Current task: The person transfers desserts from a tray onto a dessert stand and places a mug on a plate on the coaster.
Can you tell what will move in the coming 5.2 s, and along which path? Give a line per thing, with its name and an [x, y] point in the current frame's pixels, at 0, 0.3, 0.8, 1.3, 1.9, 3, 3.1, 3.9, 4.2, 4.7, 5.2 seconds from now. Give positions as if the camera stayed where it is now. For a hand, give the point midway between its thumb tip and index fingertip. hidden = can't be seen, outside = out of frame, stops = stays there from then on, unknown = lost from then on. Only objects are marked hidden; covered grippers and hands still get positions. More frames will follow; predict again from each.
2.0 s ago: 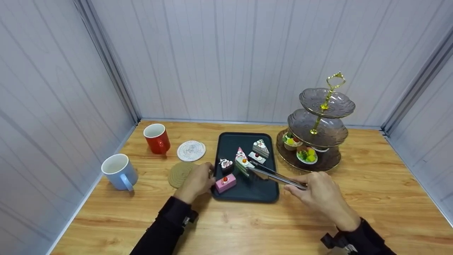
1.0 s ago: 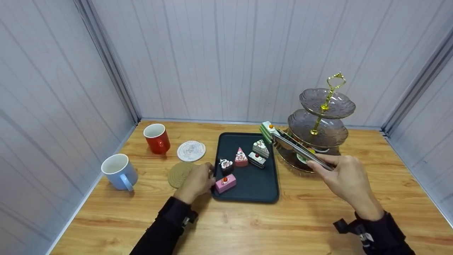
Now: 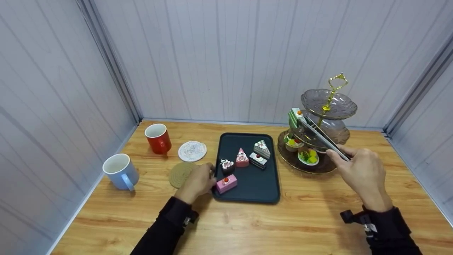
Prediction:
metal serving tongs: [324, 139] [325, 139] [325, 141] [327, 142] [326, 143] [295, 158] [294, 159] [280, 167] stops
green layered cake slice: [296, 118] [299, 119] [300, 124] stops
right hand: [329, 148] [330, 148] [330, 150] [336, 150] [332, 150] [301, 163] [300, 165] [290, 174] stops

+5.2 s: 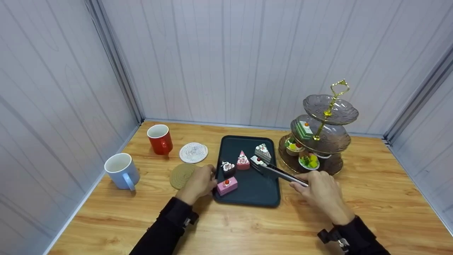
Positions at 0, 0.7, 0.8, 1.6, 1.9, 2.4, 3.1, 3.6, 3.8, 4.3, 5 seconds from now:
metal serving tongs: [281, 174] [286, 168] [287, 167] [308, 156] [318, 152] [335, 150] [354, 151] [365, 151] [366, 149] [363, 146] [354, 142]
rectangular chocolate layer cake with cherry: [258, 163] [262, 157] [262, 155] [278, 138] [286, 132] [304, 129] [322, 130] [331, 131] [334, 132] [331, 130] [321, 127]
right hand: [289, 181] [294, 175] [295, 174] [315, 163] [324, 161] [342, 159] [360, 159] [371, 159] [373, 159] [370, 155] [358, 148]

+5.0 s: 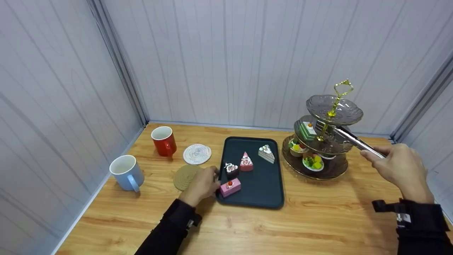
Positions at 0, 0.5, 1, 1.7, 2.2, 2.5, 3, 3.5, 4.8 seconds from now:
metal serving tongs: [358, 143] [357, 142] [360, 143] [361, 148] [355, 150] [349, 150] [337, 154] [317, 159] [272, 178]
right hand: [363, 149] [362, 148] [367, 150] [368, 157] [363, 159] [356, 160] [344, 161] [324, 165] [281, 180]

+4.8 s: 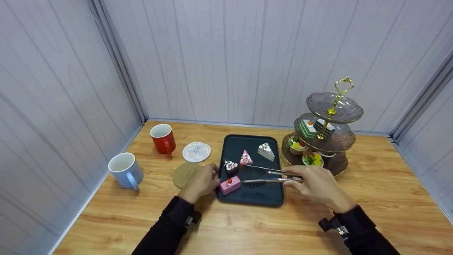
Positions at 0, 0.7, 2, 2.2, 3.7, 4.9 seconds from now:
metal serving tongs: [272, 176] [263, 178] [268, 176] [271, 174] [315, 154] [360, 144]
pink rectangular cake with cherry: [230, 186] [230, 186] [235, 183] [238, 180] [278, 147] [321, 136]
right hand: [281, 178] [271, 177] [279, 175] [282, 173] [330, 156] [377, 150]

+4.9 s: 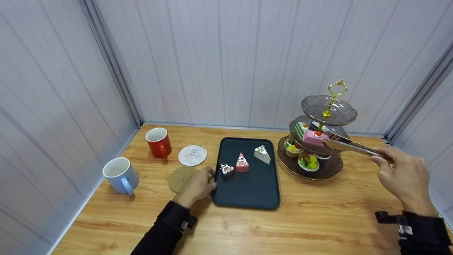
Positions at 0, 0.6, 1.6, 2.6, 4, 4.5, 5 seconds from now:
metal serving tongs: [355, 147] [362, 145] [365, 143] [352, 146] [307, 156] [289, 158] [284, 161]
pink rectangular cake with cherry: [316, 138] [322, 138] [323, 143] stops
right hand: [371, 152] [382, 151] [384, 145] [366, 151] [317, 159] [301, 164] [292, 166]

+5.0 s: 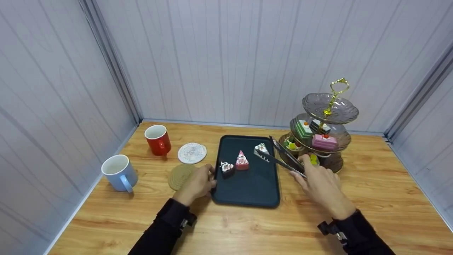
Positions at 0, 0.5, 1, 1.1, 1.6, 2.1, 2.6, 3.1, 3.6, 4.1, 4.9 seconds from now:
metal serving tongs: [284, 159] [279, 160] [279, 160] [278, 160] [279, 162] [279, 162] [283, 156] [287, 153] [297, 142] [316, 127] [331, 113]
white triangular cake slice: [262, 151] [262, 151] [262, 151] [262, 151] [261, 151] [261, 151] [261, 143] [263, 136] [272, 122] [287, 101] [310, 92]
right hand: [293, 165] [286, 167] [283, 169] [283, 169] [283, 170] [282, 173] [284, 167] [290, 159] [297, 152] [315, 136] [331, 127]

